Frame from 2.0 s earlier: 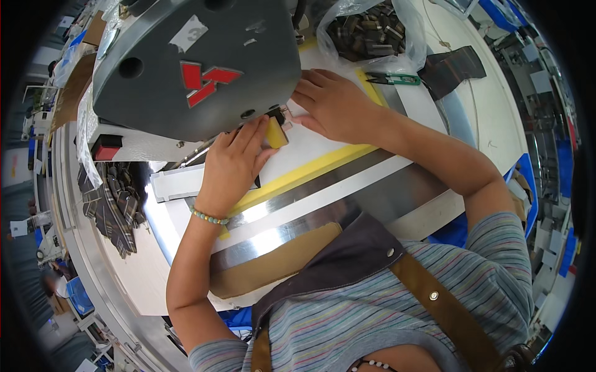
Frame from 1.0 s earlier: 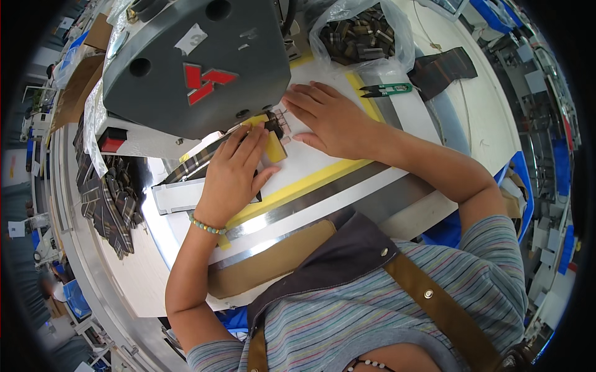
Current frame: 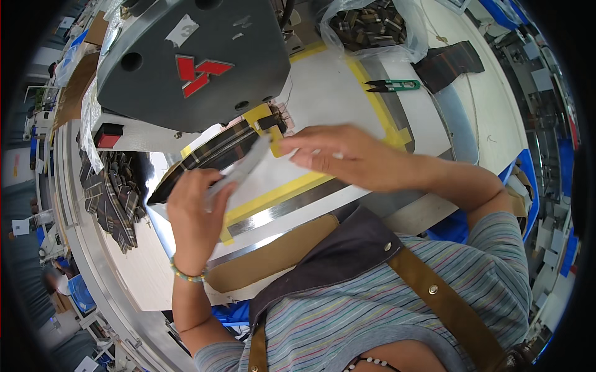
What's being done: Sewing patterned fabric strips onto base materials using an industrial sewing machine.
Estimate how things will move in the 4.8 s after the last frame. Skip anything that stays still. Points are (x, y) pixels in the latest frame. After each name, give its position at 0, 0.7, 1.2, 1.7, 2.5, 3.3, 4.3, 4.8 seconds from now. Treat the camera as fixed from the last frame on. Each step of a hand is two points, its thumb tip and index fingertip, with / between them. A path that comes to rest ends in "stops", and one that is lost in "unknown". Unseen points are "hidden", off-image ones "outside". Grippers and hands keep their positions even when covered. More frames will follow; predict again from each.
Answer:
plaid, tan and gray fabric strap: (223, 158) (294, 151) (293, 146) (295, 146) (296, 150) (293, 145) (278, 130) (283, 148)
left hand: (231, 186)/(218, 179) (268, 165)/(268, 140) (277, 156)/(276, 129) (280, 156)/(279, 125) (266, 152)/(267, 127) (261, 149)/(258, 120) (233, 121)/(228, 119) (261, 158)/(257, 120)
right hand: (296, 168)/(283, 150) (285, 106)/(290, 99) (289, 101)/(293, 97) (287, 100)/(292, 97) (314, 121)/(291, 127) (310, 115)/(285, 123) (298, 96)/(282, 94) (299, 120)/(278, 110)

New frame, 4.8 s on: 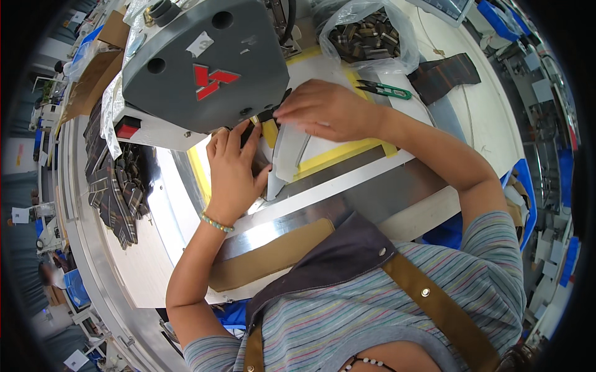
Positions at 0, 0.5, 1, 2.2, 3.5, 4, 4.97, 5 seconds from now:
plaid, tan and gray fabric strap: (284, 153) (287, 163) (293, 164) (298, 163) (294, 161) (285, 142) (286, 152) (286, 152)
left hand: (263, 162)/(261, 126) (260, 140)/(254, 134) (268, 127)/(260, 132) (282, 142)/(274, 115) (273, 165)/(263, 126) (258, 147)/(254, 116) (265, 156)/(258, 120) (265, 157)/(257, 121)
right hand: (300, 128)/(281, 117) (304, 131)/(286, 125) (311, 133)/(290, 138) (306, 134)/(288, 129) (302, 132)/(287, 126) (295, 112)/(280, 107) (300, 122)/(277, 117) (300, 121)/(277, 114)

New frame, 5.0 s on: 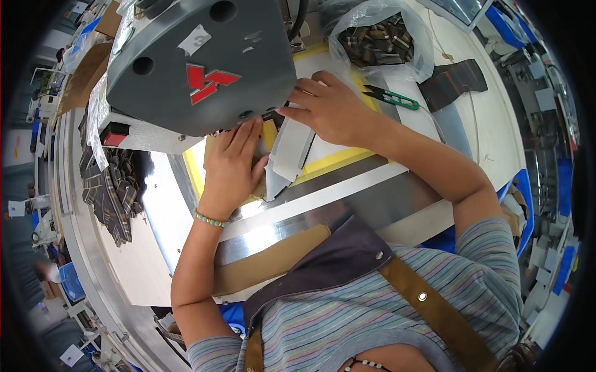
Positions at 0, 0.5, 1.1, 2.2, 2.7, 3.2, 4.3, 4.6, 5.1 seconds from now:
left hand: (263, 158)/(257, 120) (254, 158)/(248, 127) stops

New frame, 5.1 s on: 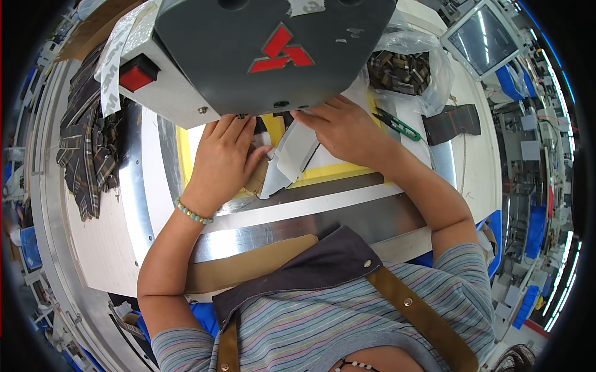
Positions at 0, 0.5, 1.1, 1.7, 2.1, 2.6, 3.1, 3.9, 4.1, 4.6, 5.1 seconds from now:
plaid, tan and gray fabric strap: (289, 156) (289, 158) (290, 161) (290, 158) (284, 156) (279, 203) (279, 220) (280, 218) (282, 217) (262, 191) (288, 184)
green thread snips: (398, 124) (398, 124) (398, 124) (398, 124) (398, 124) (398, 124) (385, 135) (363, 157) (294, 158) (301, 141) (391, 125)
left hand: (262, 151)/(251, 119) (262, 149)/(252, 119) (262, 148)/(253, 121) (258, 145)/(252, 120) (244, 130)/(234, 115) (241, 156)/(238, 156) (259, 210)/(250, 198) (259, 209)/(253, 200) (268, 209)/(260, 195) (237, 187)/(231, 177) (260, 180)/(256, 164)
right hand: (316, 131)/(298, 115) (317, 132)/(298, 117) (318, 134)/(299, 120) (317, 133)/(299, 118) (316, 130)/(300, 115) (302, 161)/(293, 147) (394, 146)/(390, 126) (360, 163)/(355, 155) (304, 157)/(289, 158) (306, 155)/(309, 143) (329, 178)/(314, 130)

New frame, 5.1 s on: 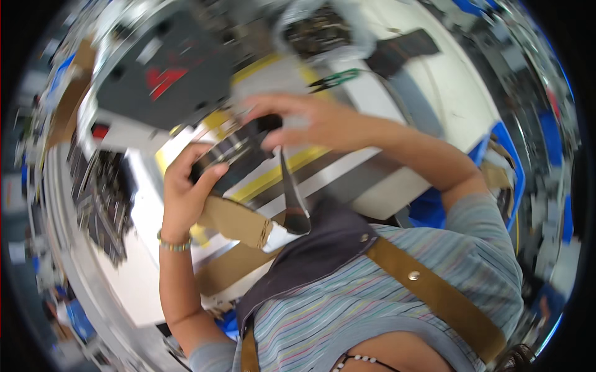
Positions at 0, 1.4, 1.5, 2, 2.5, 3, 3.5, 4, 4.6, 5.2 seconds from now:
tan fabric strip: (233, 264) (231, 209) (231, 207) (232, 208) (233, 207) (234, 208) (234, 208) (234, 209) (229, 215) (226, 218)
left hand: (224, 170)/(218, 159) (248, 191)/(234, 180) (246, 191)/(234, 181) (245, 192)/(244, 179) stops
right hand: (268, 142)/(246, 112) (260, 178)/(243, 162) (266, 179)/(252, 162) (269, 179)/(267, 169) (267, 174)/(266, 163) (271, 175)/(268, 169) (267, 175)/(262, 166) (267, 176)/(266, 167) (315, 210)/(316, 199) (281, 175)/(276, 163)

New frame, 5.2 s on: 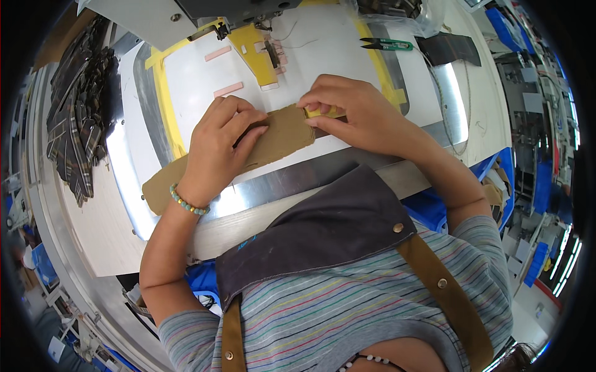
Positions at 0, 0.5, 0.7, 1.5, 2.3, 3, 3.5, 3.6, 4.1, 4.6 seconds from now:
tan fabric strip: (242, 156) (243, 155) (242, 155) (243, 154) (220, 160) (162, 133) (209, 104) (208, 102) (207, 94) (211, 91)
right hand: (312, 122)/(308, 108) (303, 120)/(304, 104) (304, 121)/(306, 106) (302, 119)/(307, 104) (299, 129)/(301, 124) (313, 94)/(304, 69) (299, 52)/(296, 15) (302, 47)/(298, 14) (308, 44)/(298, 33) (308, 45)/(297, 33)

